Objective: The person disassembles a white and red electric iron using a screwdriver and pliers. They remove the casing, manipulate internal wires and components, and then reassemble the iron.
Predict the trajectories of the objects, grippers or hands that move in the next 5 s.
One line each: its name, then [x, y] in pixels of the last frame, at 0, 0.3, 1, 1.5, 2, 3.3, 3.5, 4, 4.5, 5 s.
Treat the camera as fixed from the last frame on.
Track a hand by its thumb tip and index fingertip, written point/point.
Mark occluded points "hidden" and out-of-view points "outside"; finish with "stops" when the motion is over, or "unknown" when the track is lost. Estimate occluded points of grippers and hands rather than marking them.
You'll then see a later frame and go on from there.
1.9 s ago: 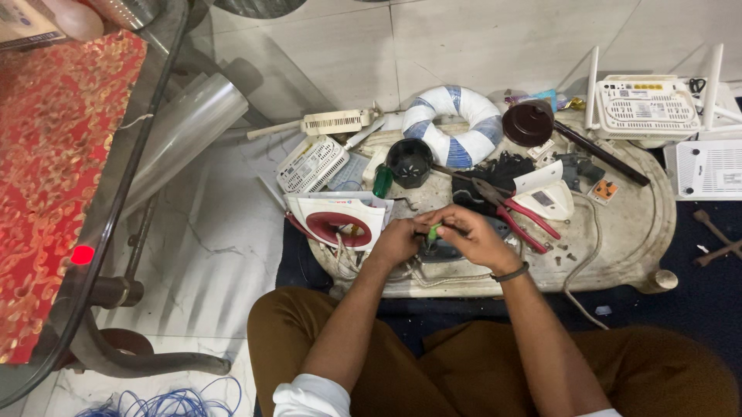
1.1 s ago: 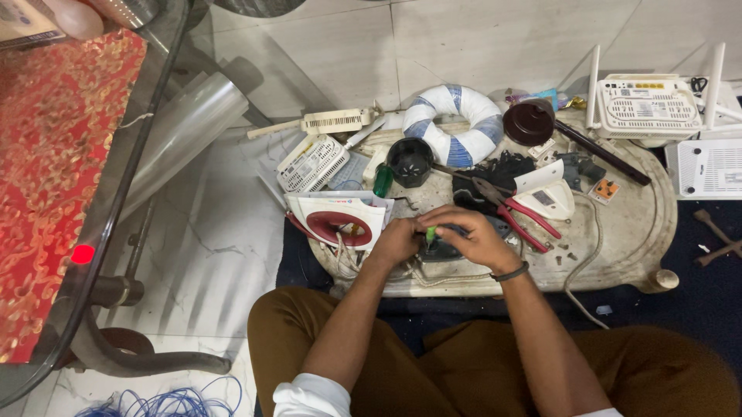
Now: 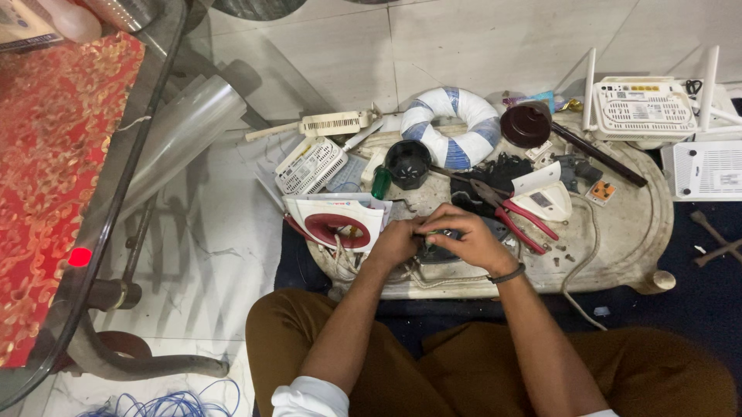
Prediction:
green-handled screwdriver: [427, 240] [428, 241] [426, 238] [430, 236] [429, 236] [427, 235] [429, 235] [431, 228] [432, 229] [445, 220]
right hand: [428, 244]/[421, 233] [429, 251]/[427, 237] [430, 244]/[423, 231] [429, 242]/[426, 231] [429, 240]/[420, 229] [426, 246]/[422, 231] [433, 234]/[429, 228] [435, 229]/[427, 214] [432, 233]/[425, 217] [447, 218]/[447, 197]

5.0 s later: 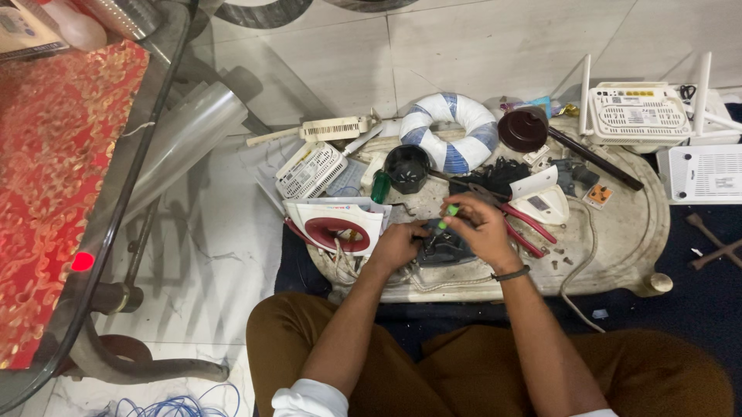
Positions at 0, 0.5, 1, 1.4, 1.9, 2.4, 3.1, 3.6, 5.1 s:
green-handled screwdriver: [443, 224] [466, 207] [476, 205] [473, 201] [460, 225] [455, 229] [468, 231] [469, 236] [468, 224]
black plastic iron cover: [443, 244] [446, 240] [445, 240] [445, 240] [439, 242] [440, 246] [444, 241] [446, 241] [402, 194]
left hand: [418, 246]/[430, 233] [423, 261]/[419, 248] [419, 258]/[417, 253] [424, 264]/[419, 257] [430, 253]/[417, 253] [438, 232]/[434, 234] [436, 273]/[427, 210] [431, 274]/[420, 206] [415, 226]/[395, 200]
right hand: [446, 221]/[444, 201] [473, 195]/[481, 175] [481, 194]/[494, 171] [471, 197]/[474, 174] [445, 228]/[448, 210] [440, 237]/[449, 231] [463, 255]/[461, 223] [476, 263]/[460, 213] [457, 233]/[460, 222]

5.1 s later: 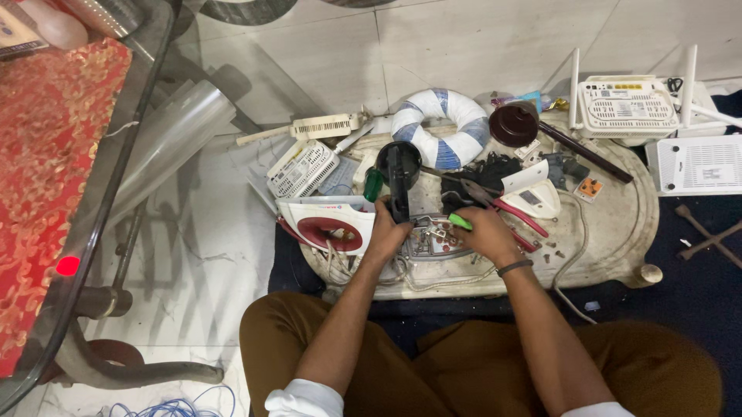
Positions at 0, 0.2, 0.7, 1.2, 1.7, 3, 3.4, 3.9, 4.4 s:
green-handled screwdriver: [463, 222] [456, 228] [446, 229] [447, 227] [450, 226] [478, 205] [481, 200] [443, 223] [442, 230]
black plastic iron cover: [397, 193] [394, 195] [388, 199] [390, 205] [384, 201] [387, 212] stops
left hand: [409, 224]/[389, 199] [410, 227]/[389, 197] [406, 234]/[400, 210] [405, 231]/[396, 210] [410, 236]/[400, 221] [431, 258]/[423, 223] [428, 249]/[420, 224] [422, 259]/[415, 221] [425, 257]/[419, 229]
right hand: [452, 232]/[454, 220] [443, 243]/[444, 222] [441, 233]/[440, 226] [443, 231]/[444, 226] [443, 230]/[444, 226] [460, 200]/[455, 200] [468, 197]/[459, 201] [432, 234]/[441, 223] [437, 238]/[439, 227]

